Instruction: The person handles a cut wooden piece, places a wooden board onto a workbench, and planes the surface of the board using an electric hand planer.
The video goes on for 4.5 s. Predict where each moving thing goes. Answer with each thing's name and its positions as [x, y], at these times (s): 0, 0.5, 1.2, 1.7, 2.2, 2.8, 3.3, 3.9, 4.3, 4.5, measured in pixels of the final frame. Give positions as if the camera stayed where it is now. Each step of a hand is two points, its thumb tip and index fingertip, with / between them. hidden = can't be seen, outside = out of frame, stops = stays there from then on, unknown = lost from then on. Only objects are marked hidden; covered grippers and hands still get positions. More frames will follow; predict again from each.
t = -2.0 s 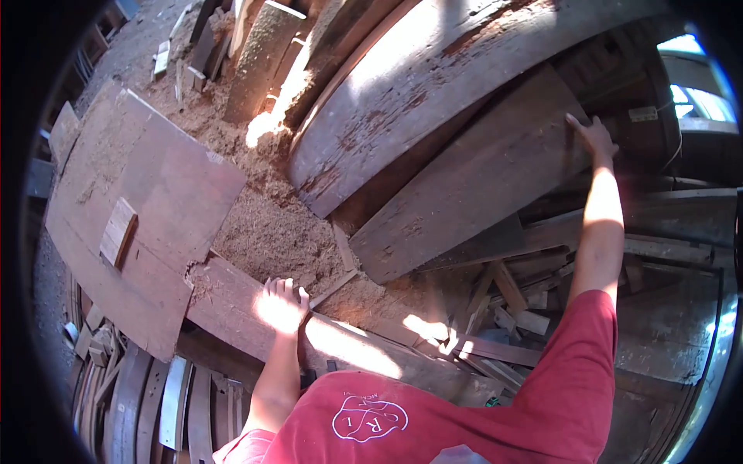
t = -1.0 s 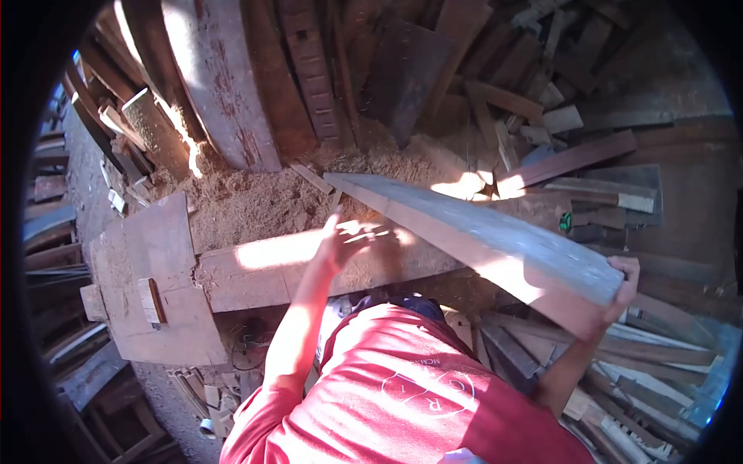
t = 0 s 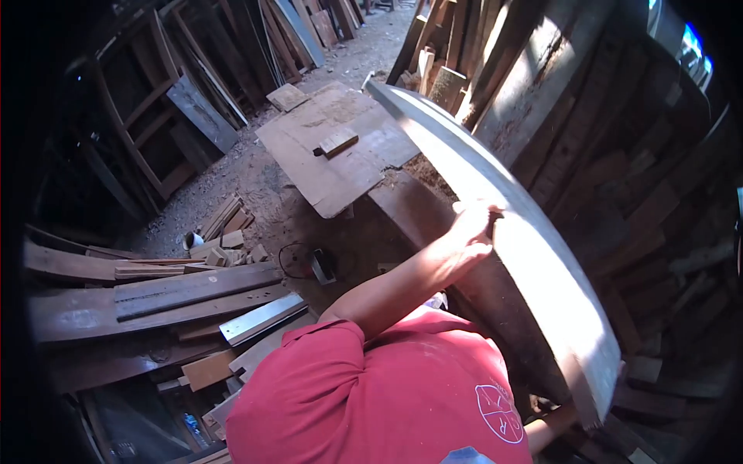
long grey weathered wooden board: [517, 220] [406, 186] [373, 142] [385, 164] [375, 174] [370, 167] [373, 174] [386, 161] [380, 172] [375, 171]
small cut wooden block: [338, 143] hidden hidden [315, 200] [306, 267] [321, 286] [351, 261] [397, 232] [425, 237] [425, 237]
left hand: [486, 200]/[494, 203] [381, 203]/[389, 208] [332, 164]/[319, 157] [333, 221]/[310, 213] [316, 291]/[295, 284] [326, 307]/[308, 302] [350, 294]/[331, 274] [399, 255]/[383, 236] [387, 241]/[373, 233] [392, 236]/[396, 239]
right hand: [603, 362]/[592, 350] [549, 278]/[535, 281] [528, 193]/[550, 185] [493, 207]/[493, 213] [427, 230]/[449, 216] [419, 212]/[435, 207] [451, 207]/[456, 217] [470, 164]/[462, 182] [455, 205]/[461, 220] [440, 215]/[449, 228]

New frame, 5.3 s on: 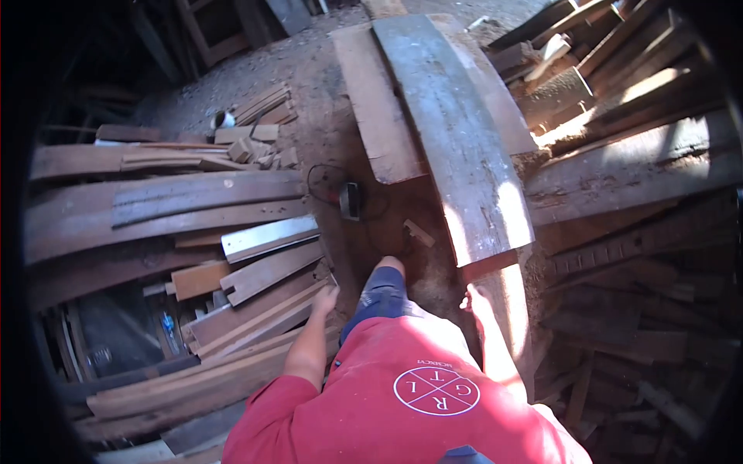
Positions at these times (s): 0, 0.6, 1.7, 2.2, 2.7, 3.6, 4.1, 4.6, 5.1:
blue electric hand planer with cord: hidden [371, 240] [371, 240] hidden hidden hidden [393, 349] [420, 312] [472, 272]
red and grey power saw: [347, 201] [347, 201] [341, 188] hidden hidden [418, 188] hidden hidden hidden
left hand: [339, 287]/[336, 287] [308, 226]/[308, 229] [364, 191]/[365, 189] [342, 178]/[343, 175] unknown
right hand: [470, 282]/[467, 291] [424, 171]/[435, 172] [454, 119]/[468, 116] [446, 118]/[458, 114] unknown

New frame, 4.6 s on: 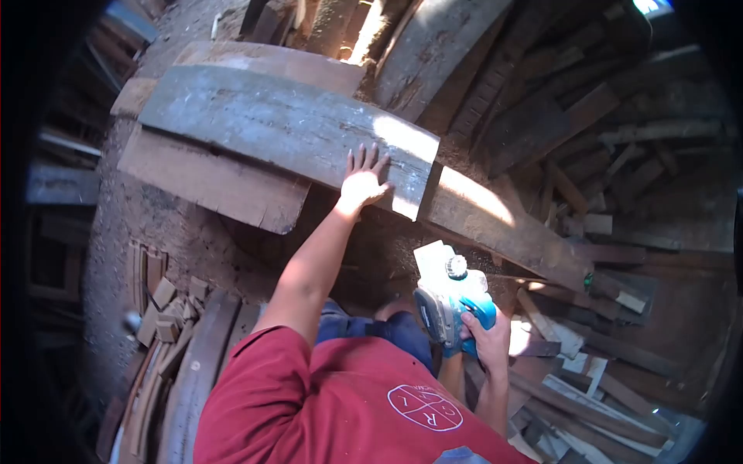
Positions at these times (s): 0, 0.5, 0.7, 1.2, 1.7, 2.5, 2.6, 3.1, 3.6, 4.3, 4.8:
blue electric hand planer with cord: [453, 298] [440, 223] [426, 215] [361, 179] [379, 179] [369, 147] [337, 127] [448, 156] [370, 109] [393, 104] [444, 130]
left hand: [391, 182]/[383, 153] [345, 289]/[341, 285] [371, 305]/[366, 302] [430, 240]/[414, 242] [464, 249]/[450, 236] [438, 255]/[433, 249] [440, 247]/[434, 234] [426, 175]/[418, 168] [336, 93]/[318, 94] [284, 136]/[258, 140] [278, 139]/[244, 161]
right hand: [463, 313]/[468, 313] [456, 238]/[454, 227] [436, 216]/[430, 202] [361, 165]/[356, 153] [390, 168]/[382, 152] [387, 144]/[378, 132] [338, 121]/[338, 114] [468, 173]/[459, 158] [369, 126]/[355, 105] [401, 127]/[393, 114] [460, 151]/[454, 138]

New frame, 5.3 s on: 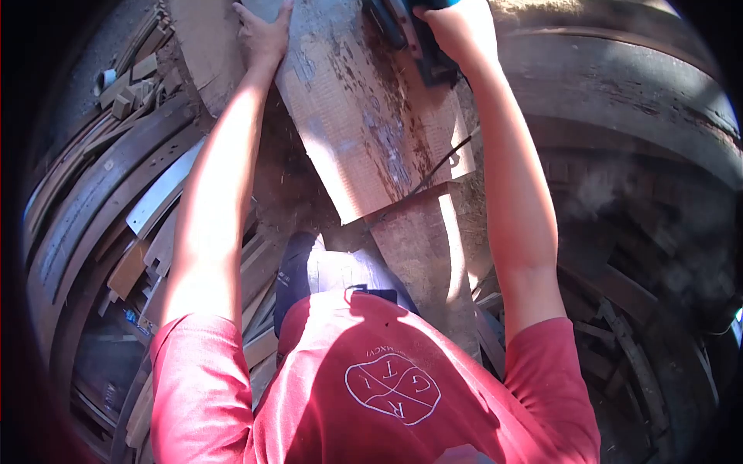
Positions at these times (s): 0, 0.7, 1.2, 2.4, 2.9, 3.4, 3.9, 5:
blue electric hand planer with cord: [412, 26] [366, 40] [409, 226] [322, 67] [335, 190] [337, 147] [326, 84] [379, 71]
left hand: [287, 0]/[236, 4] [258, 7]/[236, 4] [256, 10]/[238, 2] [253, 221]/[252, 216] [256, 256]/[256, 253] [352, 235]/[354, 230] [309, 232]/[305, 228] [264, 199]/[266, 178]
right hand: [429, 12]/outside [375, 47]/[391, 35] [413, 254]/[430, 216] [330, 73]/[344, 63] [341, 238]/[352, 211] [354, 177]/[360, 147] [341, 97]/[352, 84] [392, 80]/[409, 67]

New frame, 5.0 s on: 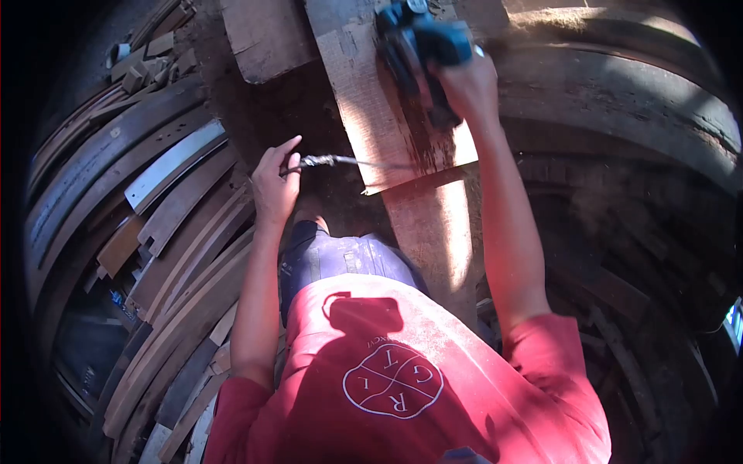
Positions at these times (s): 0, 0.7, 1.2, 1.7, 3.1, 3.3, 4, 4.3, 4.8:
blue electric hand planer with cord: [423, 56] [445, 54] [475, 181] [447, 15] [421, 103] outside outside [377, 83] outside
left hand: [295, 161]/[301, 139] [394, 152]/[414, 124] [316, 195]/[328, 171] [244, 80]/[258, 68] [232, 102]/[242, 90] [201, 95]/[212, 85] [181, 95]/[190, 87] [213, 102]/[220, 90] [169, 91]/[180, 83]
right hand: [434, 64]/[447, 56] [463, 42]/[468, 30] [477, 206]/[488, 188] [458, 37]/[467, 27] [420, 136]/[437, 118] [387, 2]/outside [369, 9]/outside [390, 121]/[399, 76] outside

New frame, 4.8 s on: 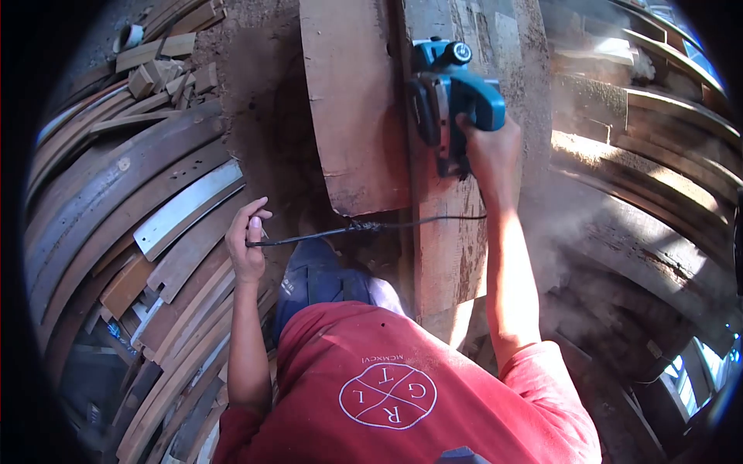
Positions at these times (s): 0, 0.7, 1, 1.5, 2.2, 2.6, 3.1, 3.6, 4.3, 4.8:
blue electric hand planer with cord: [453, 99] [450, 201] [437, 91] [464, 197] [482, 143] outside [458, 46] [439, 41] outside [453, 101]
left hand: [256, 217]/[262, 200] [297, 239]/[302, 226] [261, 222]/[271, 210] [274, 236]/[281, 219] [309, 207]/[309, 199] [253, 112]/[269, 118] [236, 127]/[256, 131] [249, 97]/[267, 104] [260, 117]/[264, 120] [418, 15]/[419, 18]
right hand: [462, 121]/[471, 116] [455, 233]/[470, 207] [450, 99]/[460, 92] [469, 226]/[481, 210] [489, 165]/[502, 148] outside [468, 65]/[476, 58] [442, 60]/[456, 59] outside [453, 122]/[467, 112]

